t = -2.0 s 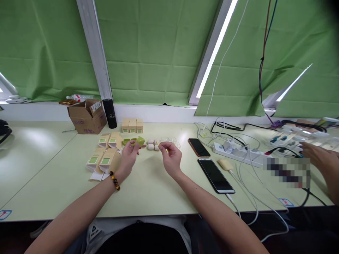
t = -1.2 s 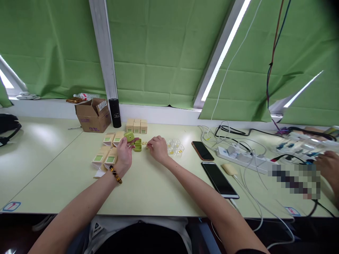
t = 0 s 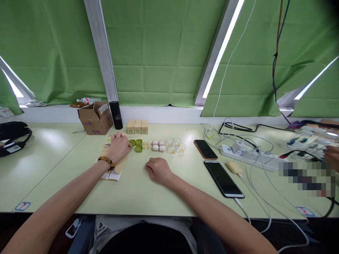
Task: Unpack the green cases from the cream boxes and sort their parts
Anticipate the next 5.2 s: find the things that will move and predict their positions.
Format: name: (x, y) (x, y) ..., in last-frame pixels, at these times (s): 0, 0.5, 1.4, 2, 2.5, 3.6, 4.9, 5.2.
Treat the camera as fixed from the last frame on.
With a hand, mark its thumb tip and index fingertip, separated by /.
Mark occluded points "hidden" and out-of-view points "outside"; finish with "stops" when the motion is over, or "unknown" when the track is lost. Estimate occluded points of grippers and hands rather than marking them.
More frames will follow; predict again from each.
cream box with green label: (145, 128) (145, 128) (145, 128) (145, 128) (144, 128) (151, 139) (153, 162) (152, 161)
left hand: (133, 146)/(129, 151) (139, 148)/(127, 152) (134, 135)/(136, 135) (149, 165)/(148, 167) (149, 166)/(148, 169) (143, 149)/(144, 149) (143, 157)/(145, 149) (142, 159)/(146, 150)
right hand: (148, 166)/(148, 169) (147, 166)/(147, 169) (148, 166)/(148, 168) (158, 136)/(154, 133) (149, 133)/(146, 125) (154, 134)/(153, 135) (162, 156)/(161, 150) (161, 161)/(158, 151)

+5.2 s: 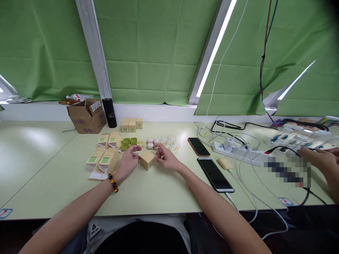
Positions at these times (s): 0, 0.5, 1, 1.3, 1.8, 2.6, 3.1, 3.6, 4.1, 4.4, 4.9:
cream box with green label: (147, 159) (149, 160) (150, 157) (150, 156) (149, 154) (149, 155) (149, 156) (150, 157) (150, 153) (149, 153) (145, 150)
left hand: (137, 157)/(140, 149) (138, 158)/(141, 150) (137, 154)/(140, 146) (151, 164)/(148, 147) (148, 160)/(148, 151) (149, 161)/(148, 156) (147, 162)/(149, 157) (149, 163)/(148, 154) (149, 159)/(149, 151) (148, 160)/(149, 144) (145, 156)/(143, 140)
right hand: (156, 160)/(153, 149) (150, 169)/(149, 148) (154, 163)/(152, 148) (154, 162)/(152, 150) (154, 156)/(154, 143) (154, 160)/(151, 144) (154, 162)/(150, 145) (156, 155)/(157, 143) (164, 143)/(166, 138) (161, 149)/(157, 144) (160, 157)/(152, 159)

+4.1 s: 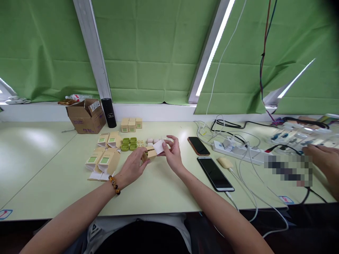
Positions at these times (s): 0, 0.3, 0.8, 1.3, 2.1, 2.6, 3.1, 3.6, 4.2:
cream box with green label: (150, 152) (149, 152) (145, 150) (145, 151) (141, 149) (138, 147) (144, 150) (141, 148) (138, 142)
green case with white insert: hidden (147, 152) (145, 150) (149, 153) (156, 148) (162, 147) (148, 168) (153, 157) (159, 153)
clear plastic cover: hidden hidden hidden hidden (152, 149) (156, 147) (146, 173) (151, 162) (156, 160)
left hand: (149, 159)/(148, 151) (148, 160)/(149, 144) (145, 156)/(142, 140) (144, 158)/(150, 144) (139, 153)/(144, 140) (134, 150)/(143, 138) (139, 156)/(153, 146) (134, 153)/(144, 139) (138, 149)/(133, 134)
right hand: (163, 143)/(166, 137) (161, 149)/(157, 144) (160, 157)/(152, 158) (158, 152)/(154, 152) (160, 144)/(161, 147) (168, 143)/(168, 145) (150, 162)/(153, 163) (155, 150)/(156, 153) (160, 149)/(159, 151)

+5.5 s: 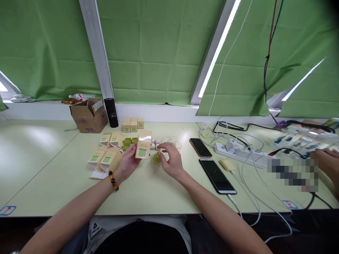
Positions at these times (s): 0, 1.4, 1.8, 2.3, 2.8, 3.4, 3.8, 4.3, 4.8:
cream box with green label: (143, 147) (146, 146) (152, 146) stops
left hand: (137, 145)/(143, 142) (138, 147)/(139, 143) (145, 156)/(142, 140) (147, 157)/(142, 142) (144, 153)/(141, 142) (145, 154)/(141, 142) (144, 159)/(144, 143) (141, 152)/(144, 144) (149, 157)/(142, 144)
right hand: (160, 152)/(157, 149) (151, 155)/(148, 147) (155, 148)/(154, 146) (152, 147)/(154, 147) (150, 151)/(151, 147) (152, 148)/(153, 145) (155, 145)/(154, 146) stops

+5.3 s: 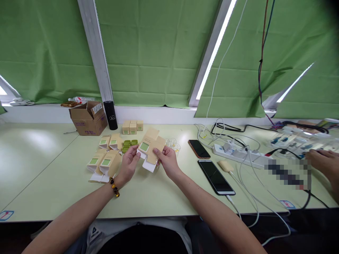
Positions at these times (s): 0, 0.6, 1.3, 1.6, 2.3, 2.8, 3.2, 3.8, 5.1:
cream box with green label: (151, 148) (149, 156) (145, 149) (146, 146) (168, 126) (167, 131) stops
green case with white insert: (155, 162) (155, 162) (155, 162) (155, 162) (155, 162) (155, 162) (155, 162) (150, 155) (141, 154)
clear plastic cover: hidden hidden hidden hidden (157, 166) (157, 166) (157, 166) (152, 161) (149, 157)
left hand: (141, 152)/(142, 147) (140, 154)/(140, 154) (141, 155)/(140, 156) (142, 152)/(137, 152) (141, 150)/(140, 149) (142, 151)/(141, 150) (142, 152)/(141, 150) (143, 153)/(144, 149) (142, 150)/(144, 151)
right hand: (154, 148)/(154, 150) (153, 156)/(151, 149) (153, 153)/(151, 153) (150, 153)/(154, 145) (172, 124)/(174, 124) (173, 131)/(175, 130) (171, 135)/(169, 131) (149, 164)/(150, 155) (152, 158)/(149, 151)

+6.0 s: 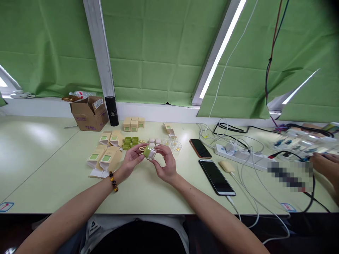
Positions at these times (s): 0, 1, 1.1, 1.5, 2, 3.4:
green case with white insert: (147, 152) (146, 153) (145, 152) (136, 146) (139, 147) (139, 148)
clear plastic cover: (152, 155) (151, 157) (150, 156) (154, 149) (161, 151) (180, 151)
left hand: (145, 156)/(148, 145) (145, 148)/(143, 151) (143, 146)/(141, 149) (135, 142)/(134, 146) (137, 143)/(136, 148) (138, 144)/(137, 148)
right hand: (153, 159)/(157, 147) (148, 159)/(148, 153) (148, 158)/(148, 153) (155, 155)/(154, 146) (158, 156)/(162, 146) (183, 153)/(180, 156)

